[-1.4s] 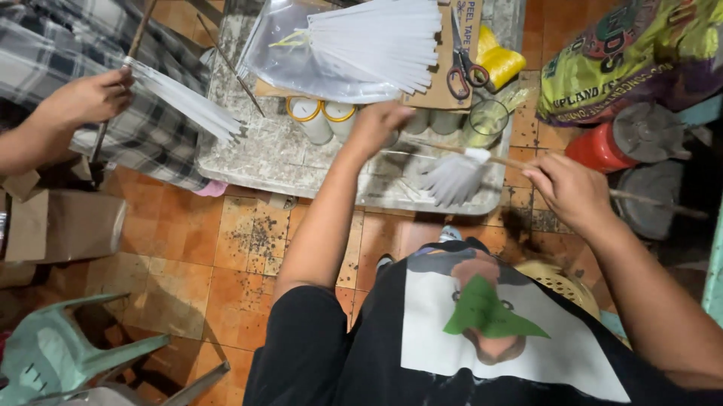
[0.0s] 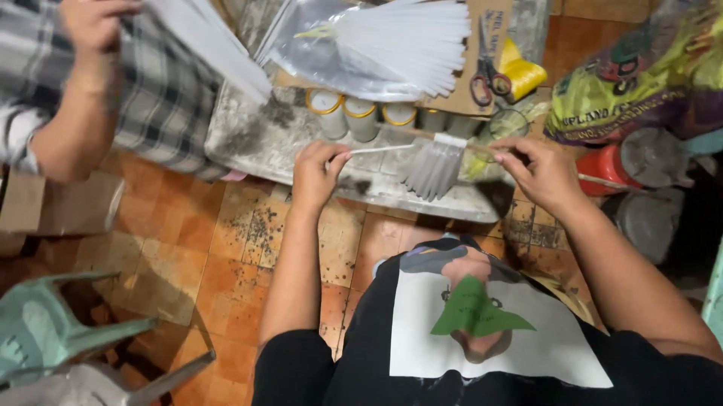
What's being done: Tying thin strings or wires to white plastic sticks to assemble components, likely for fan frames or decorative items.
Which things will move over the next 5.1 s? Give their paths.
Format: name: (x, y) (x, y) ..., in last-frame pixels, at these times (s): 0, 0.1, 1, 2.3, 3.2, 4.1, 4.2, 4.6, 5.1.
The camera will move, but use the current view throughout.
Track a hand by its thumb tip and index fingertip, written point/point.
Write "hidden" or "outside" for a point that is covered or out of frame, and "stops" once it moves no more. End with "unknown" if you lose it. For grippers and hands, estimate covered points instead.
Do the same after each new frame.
bundle of thin white sticks: (434, 166) (426, 167) (408, 175) (396, 162) (365, 176) (282, 259) (285, 260) (323, 227) (425, 174)
long wooden rod: (511, 158) (499, 155) (484, 162) (533, 124) (421, 115) (293, 126) (290, 124) (303, 133) (303, 133)
thin white threading needle: (378, 149) (372, 150) (371, 154) (383, 133) (354, 141) (262, 239) (265, 238) (340, 190) (445, 143)
yellow plastic string: hidden (342, 213) hidden (408, 219) (378, 237) (318, 334) (316, 333) (322, 296) (373, 221)
left hand: (352, 155)/(350, 152) (349, 157)/(346, 153) (352, 158)/(350, 155) (371, 150)/(372, 147) (342, 174)/(343, 171) (255, 276)/(254, 270) (257, 274)/(255, 269) (308, 225)/(306, 221) (405, 149)/(404, 144)
right hand: (496, 155)/(494, 143) (483, 154)/(480, 142) (462, 155)/(459, 146) (563, 120)/(577, 132) (484, 148)/(467, 134) (320, 153)/(307, 137) (306, 147)/(303, 126) (363, 177)/(335, 155) (405, 169)/(402, 143)

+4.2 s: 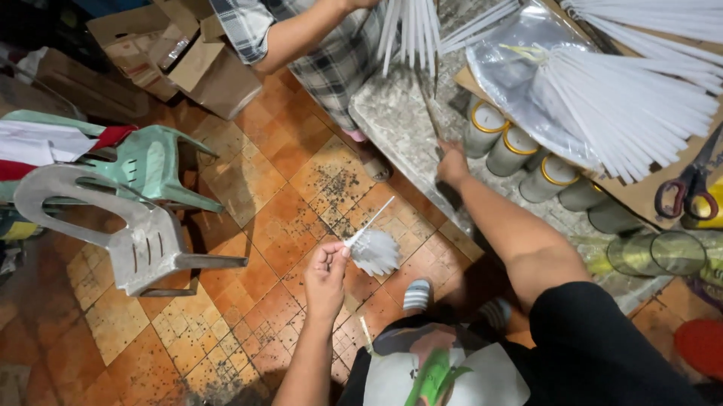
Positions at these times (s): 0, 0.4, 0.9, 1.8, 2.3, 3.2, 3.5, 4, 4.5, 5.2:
bundle of thin white sticks: (374, 250) (429, 246) (558, 259) (561, 255) (563, 268) (558, 252) (556, 246) (566, 258) stops
long wooden rod: (434, 125) (454, 146) stops
thin white threading needle: (369, 221) (465, 224) (604, 245) (604, 243) (612, 255) (610, 245) (648, 292) (709, 374) (567, 255) (487, 187)
yellow plastic string: (365, 330) (392, 306) (476, 268) (576, 183) (588, 184) (576, 184) (596, 211) (646, 286) (646, 302) (616, 282)
left hand: (346, 247)/(346, 241) (417, 237)/(416, 231) (555, 225)/(556, 219) (511, 169)/(516, 160) (592, 230)/(597, 222) (628, 281)/(636, 268) (662, 321)/(670, 331) (722, 384)/(714, 393) outside (494, 225)/(495, 224)
right hand: (434, 152)/(444, 132) (480, 217)/(466, 181) (538, 241)/(553, 216) (588, 220)/(579, 218) (595, 226)/(589, 217) (591, 219)/(594, 212) (585, 213)/(593, 203) (598, 215)/(623, 189) (597, 214)/(594, 205) (602, 217)/(604, 198)

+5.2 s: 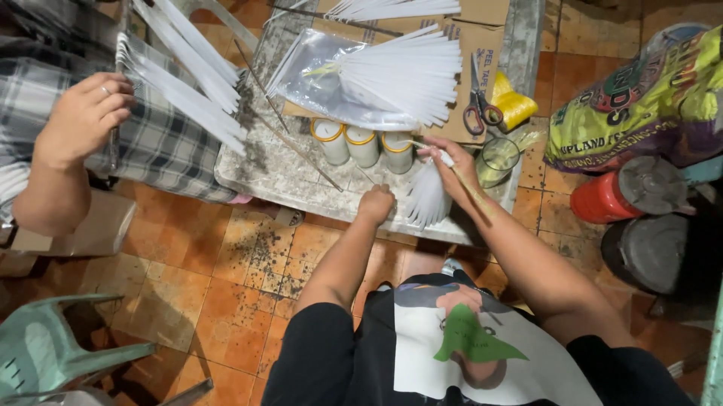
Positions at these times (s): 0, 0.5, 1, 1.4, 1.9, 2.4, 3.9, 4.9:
yellow plastic string: (467, 188) (466, 186) (459, 146) (422, 142) (429, 139) hidden hidden (459, 125)
left hand: (389, 201)/(390, 200) (428, 140)/(434, 133) (422, 122)/(433, 125) (421, 123)/(421, 118) (427, 142)/(427, 135) (439, 150)/(439, 139) (433, 132)/(425, 91) (459, 128)/(459, 120)
right hand: (430, 150)/(423, 136) (428, 152)/(437, 117) (435, 141)/(427, 138) (426, 146)/(419, 158) (428, 144)/(422, 158) (437, 141)/(424, 151) (422, 148)/(415, 152) (469, 131)/(464, 127)

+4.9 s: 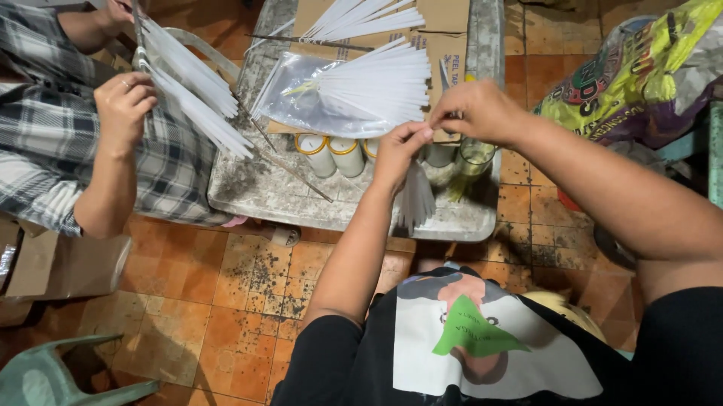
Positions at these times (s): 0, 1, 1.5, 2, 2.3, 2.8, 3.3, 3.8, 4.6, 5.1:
yellow plastic string: (428, 126) (424, 141) (427, 142) (423, 145) (420, 143) (420, 141) (423, 147) (426, 146) (427, 134) (408, 140)
left hand: (429, 129)/(429, 122) (421, 134)/(421, 132) (428, 142)/(428, 135) (424, 144)/(427, 141) (419, 145)/(421, 140) (422, 143)/(424, 137) (420, 149)/(419, 139) (425, 149)/(423, 144) (423, 135)/(422, 132) (404, 119)/(408, 118)
right hand: (438, 130)/(432, 127) (427, 142)/(431, 137) (430, 140)/(430, 137) (425, 141)/(425, 139) (425, 147)/(425, 139) (419, 146)/(426, 140) (428, 144)/(429, 146) (430, 142)/(432, 142) (435, 120)/(437, 119) (411, 149)/(412, 144)

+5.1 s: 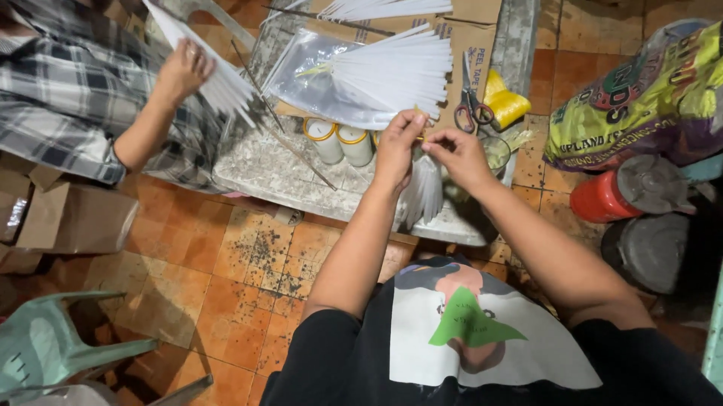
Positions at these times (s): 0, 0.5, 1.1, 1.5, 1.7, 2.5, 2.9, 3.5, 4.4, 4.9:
bundle of thin white sticks: (424, 188) (426, 187) (428, 182) (427, 180) (427, 179) (430, 180) (428, 181) (432, 176) (437, 176) (431, 177)
yellow plastic string: (420, 136) (430, 142) (431, 138) (425, 130) (423, 128) (430, 130) (427, 132) (433, 125) (421, 122) (426, 139)
left hand: (419, 114)/(423, 113) (435, 149)/(430, 136) (428, 138)/(426, 129) (418, 131)/(419, 128) (415, 129)/(414, 126) (423, 128)/(429, 130) (411, 127)/(420, 131) (429, 124)/(434, 129) (407, 124)/(404, 112) (406, 61)/(408, 72)
right hand: (423, 147)/(424, 141) (429, 135)/(435, 129) (435, 144)/(434, 137) (437, 141)/(431, 129) (433, 139)/(429, 123) (445, 121)/(435, 130) (437, 137)/(432, 134) (436, 125)/(437, 119) (431, 118)/(431, 117) (431, 142)/(431, 140)

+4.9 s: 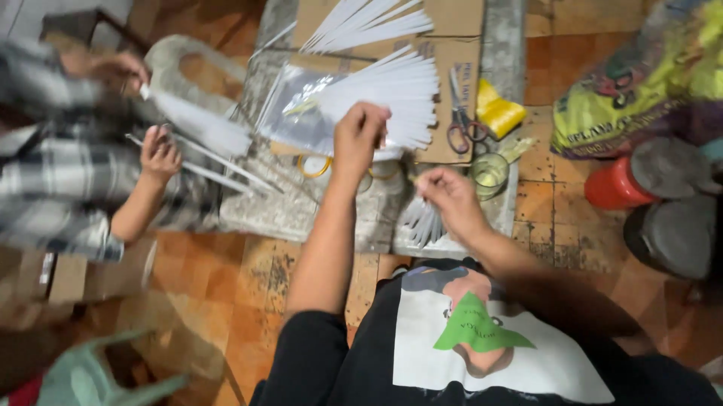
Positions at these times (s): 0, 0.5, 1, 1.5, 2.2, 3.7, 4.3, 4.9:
bundle of thin white sticks: (424, 218) (427, 222) (425, 220) (410, 234) (413, 240) (414, 238) (414, 239) (420, 238)
yellow plastic string: (413, 179) (433, 202) (424, 175) (373, 194) (388, 197) (385, 200) (388, 197) (392, 194)
scissors with dark handles: (462, 118) (456, 100) (403, 130) (364, 243) (377, 232) (376, 234) (386, 229) (383, 236)
left hand: (382, 108)/(387, 117) (470, 114)/(465, 109) (410, 154)/(391, 110) (377, 274)/(357, 237) (385, 260)/(363, 220) (388, 265)/(369, 224) (388, 258)/(379, 225) (396, 244)/(377, 227)
right hand: (419, 183)/(419, 179) (439, 207)/(439, 201) (430, 177)/(431, 175) (378, 193)/(376, 187) (376, 209)/(377, 201) (387, 208)/(386, 201) (391, 204)/(389, 199) (397, 198)/(396, 192)

